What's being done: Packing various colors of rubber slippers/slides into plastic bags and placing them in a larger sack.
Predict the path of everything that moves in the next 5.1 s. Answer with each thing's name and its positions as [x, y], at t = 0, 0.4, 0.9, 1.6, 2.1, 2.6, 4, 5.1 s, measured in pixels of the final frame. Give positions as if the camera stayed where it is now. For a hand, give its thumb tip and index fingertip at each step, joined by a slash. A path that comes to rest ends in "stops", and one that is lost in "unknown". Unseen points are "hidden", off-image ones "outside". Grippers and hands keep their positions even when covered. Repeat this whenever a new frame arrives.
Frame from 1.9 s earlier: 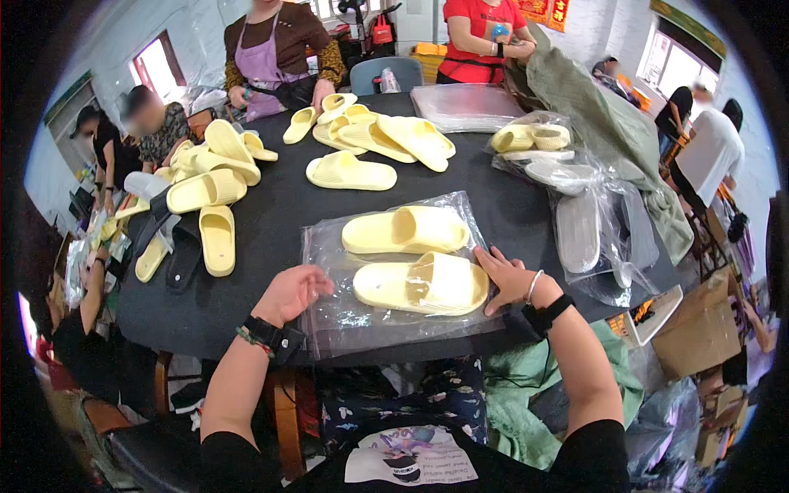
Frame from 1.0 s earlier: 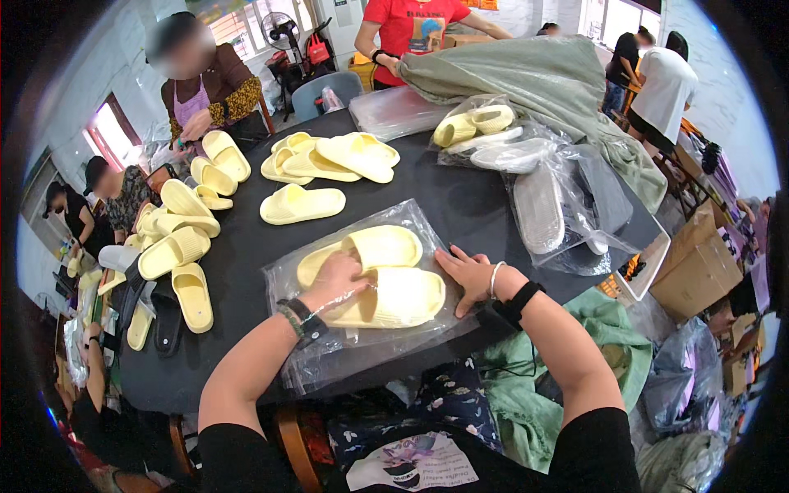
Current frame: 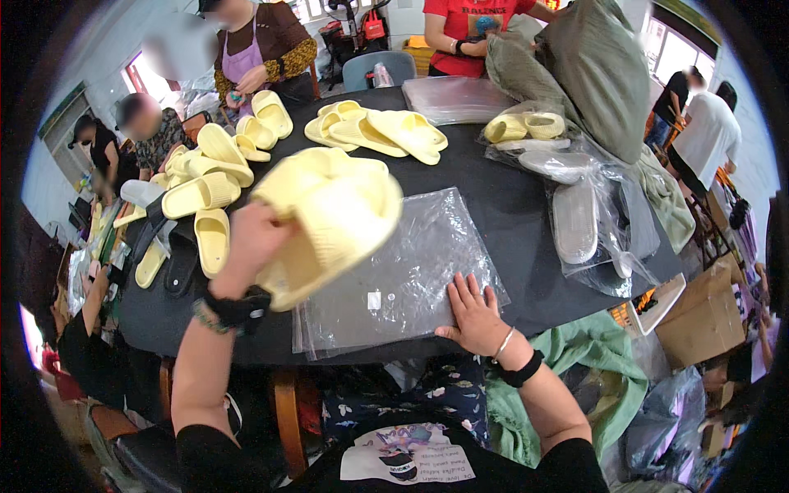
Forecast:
pair of yellow slides: [325, 222] [441, 256] [362, 263] [217, 284] [138, 260] stops
pair of white slides: [598, 222] [598, 222] [598, 222] [598, 222] [598, 222] [598, 222] [583, 223] [327, 243]
clear plastic bag: [597, 232] [597, 232] [597, 232] [597, 232] [597, 232] [597, 232] [595, 212] [312, 249]
left hand: [298, 226]/[291, 218] [452, 252]/[432, 244] [365, 253]/[355, 247] [223, 275]/[210, 277] [160, 259]/[142, 261] [210, 247]/[186, 230] [407, 355]/[396, 308] [319, 291]/[335, 279]

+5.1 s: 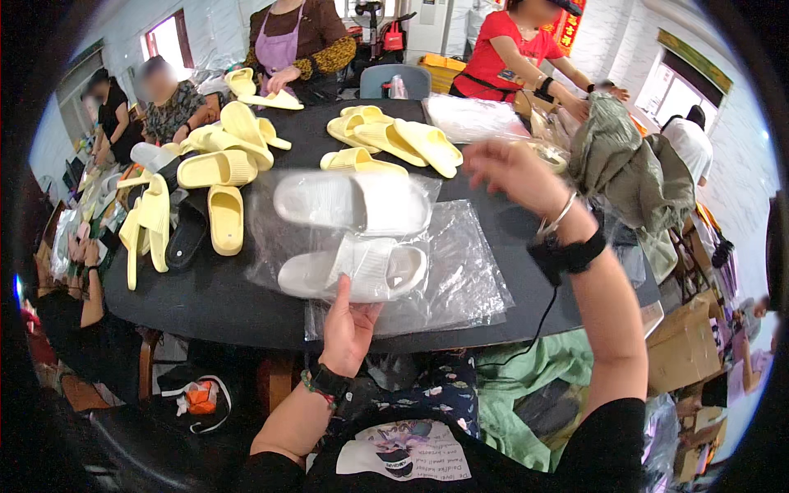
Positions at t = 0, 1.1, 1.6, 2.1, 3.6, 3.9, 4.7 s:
pair of white slides: [353, 234] [415, 257] [412, 258] [413, 255] [418, 261] [421, 263] [263, 259]
clear plastic bag: [343, 237] [414, 268] [408, 269] stops
left hand: [344, 277]/[359, 269] [422, 337]/[427, 329] [322, 245]/[315, 240] [351, 233]/[350, 235] [383, 273]/[406, 242] [416, 268]/[430, 241] [249, 251]/[251, 244]
right hand: [473, 163]/[468, 162] [499, 283]/[484, 275] [483, 294]/[481, 269] [489, 285]/[490, 257] [493, 315]/[478, 245] stops

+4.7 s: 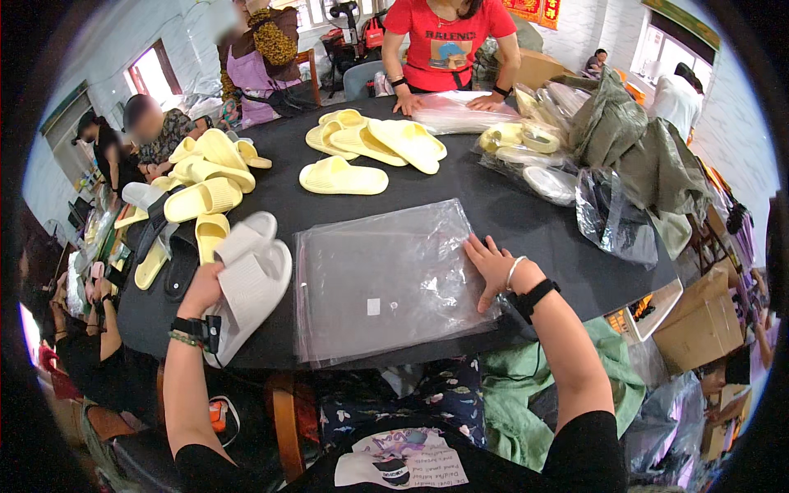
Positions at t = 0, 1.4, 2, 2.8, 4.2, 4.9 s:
pair of white slides: [247, 283] [324, 289] [325, 286] [244, 177] [266, 187] [266, 187]
pair of white slides: [544, 181] [544, 181] [544, 181] [544, 181] [544, 181] [535, 154]
clear plastic bag: [536, 181] [536, 181] [536, 181] [536, 181] [536, 181] [532, 155]
left hand: [232, 278]/[234, 271] [312, 280]/[308, 266] [321, 280]/[311, 269] [262, 182]/[261, 174] [402, 346]/[400, 312] unknown
right hand: [483, 313]/[464, 243] [426, 341]/[455, 293] [429, 340]/[456, 292] [431, 340]/[460, 292] [536, 235]/[549, 203] [573, 145]/[567, 132]

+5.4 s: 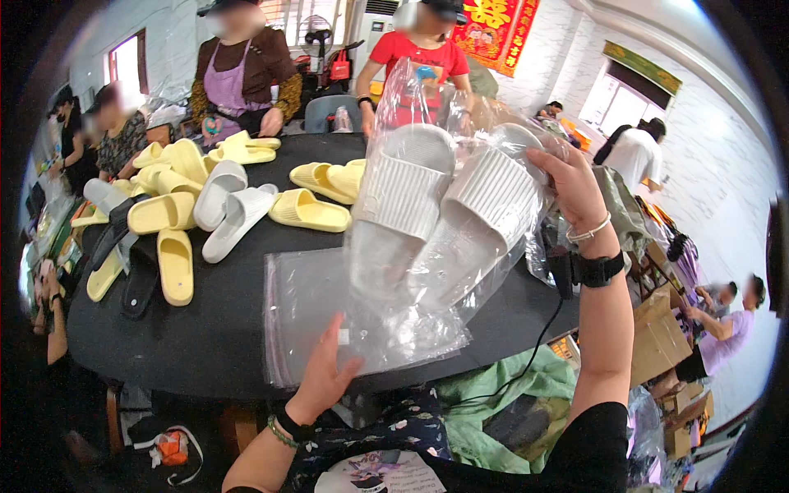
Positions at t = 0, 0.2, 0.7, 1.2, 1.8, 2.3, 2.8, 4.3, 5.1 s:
pair of white slides: [441, 216] [370, 234] [328, 311] [341, 311] [327, 318] [332, 305] [332, 305] [355, 309] [289, 308]
clear plastic bag: [441, 203] [374, 233] [346, 309] [357, 313] [351, 318] [347, 310] [347, 310] [333, 318] [310, 343]
left hand: [361, 362]/[346, 325] [284, 325]/[298, 306] [245, 306]/[252, 303] [300, 324]/[285, 296] [434, 373]/[441, 345] [428, 376]/[439, 351] [249, 309]/[242, 298] [362, 316]/[349, 284] [281, 304]/[275, 298]
right hand: [529, 150]/[522, 146] [485, 183]/[476, 185] [432, 301]/[434, 305] [447, 317]/[454, 317] [405, 242]/[411, 237] [418, 252]/[421, 217] [439, 344]/[423, 279] [445, 343]/[430, 277] [442, 343]/[423, 278]

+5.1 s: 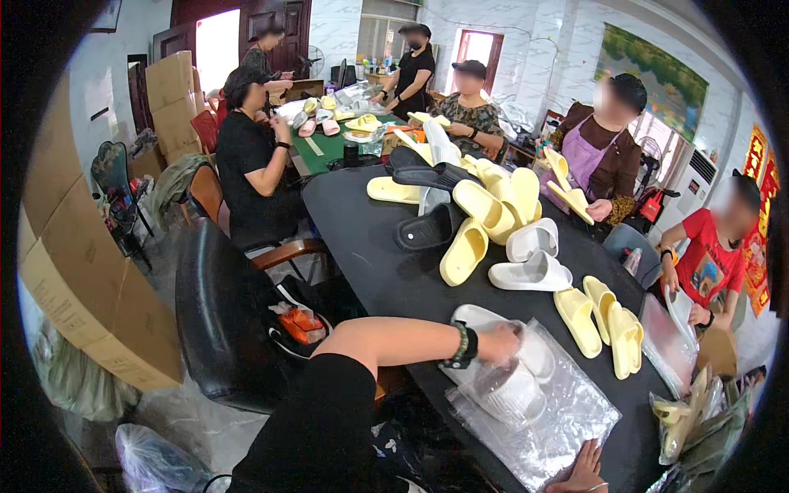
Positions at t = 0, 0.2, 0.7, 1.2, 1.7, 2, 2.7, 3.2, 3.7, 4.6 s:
pair of white slides: [503, 366] [477, 325] [522, 291] [570, 429] [616, 329] [627, 309] [594, 318] [531, 278] [563, 308] [565, 425]
clear plastic bag: [540, 413] [541, 417] [569, 442] [569, 442] [569, 442] [569, 442] [586, 447] [547, 411] stops
left hand: [503, 358]/[504, 350] [483, 322]/[480, 315] [527, 299]/[527, 284] [579, 422]/[582, 415] [616, 321]/[615, 310] [625, 292]/[623, 279] [585, 305]/[587, 293] [516, 265]/[522, 254] [554, 297]/[557, 286] [580, 420]/[577, 410]
right hand: [545, 492]/[590, 442] [548, 492]/[591, 443] [551, 480]/[591, 445] [527, 484]/[542, 486] [523, 475]/[563, 461] [530, 474]/[569, 457] [501, 466]/[536, 439] [537, 426]/[550, 406] [532, 438]/[563, 414] [506, 489]/[548, 469]

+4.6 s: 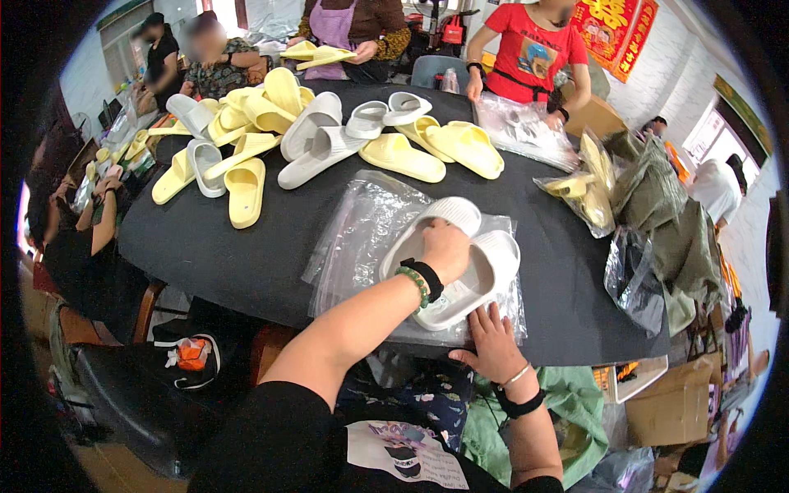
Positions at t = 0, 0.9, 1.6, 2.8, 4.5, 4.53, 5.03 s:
pair of white slides: [451, 263] [354, 238] [380, 270] [181, 183] stops
left hand: [465, 247]/[454, 240] [345, 225]/[329, 224] [378, 271]/[364, 259] [279, 202]/[274, 200] [325, 290]/[317, 265] [325, 289]/[315, 263] [361, 348]/[364, 303]

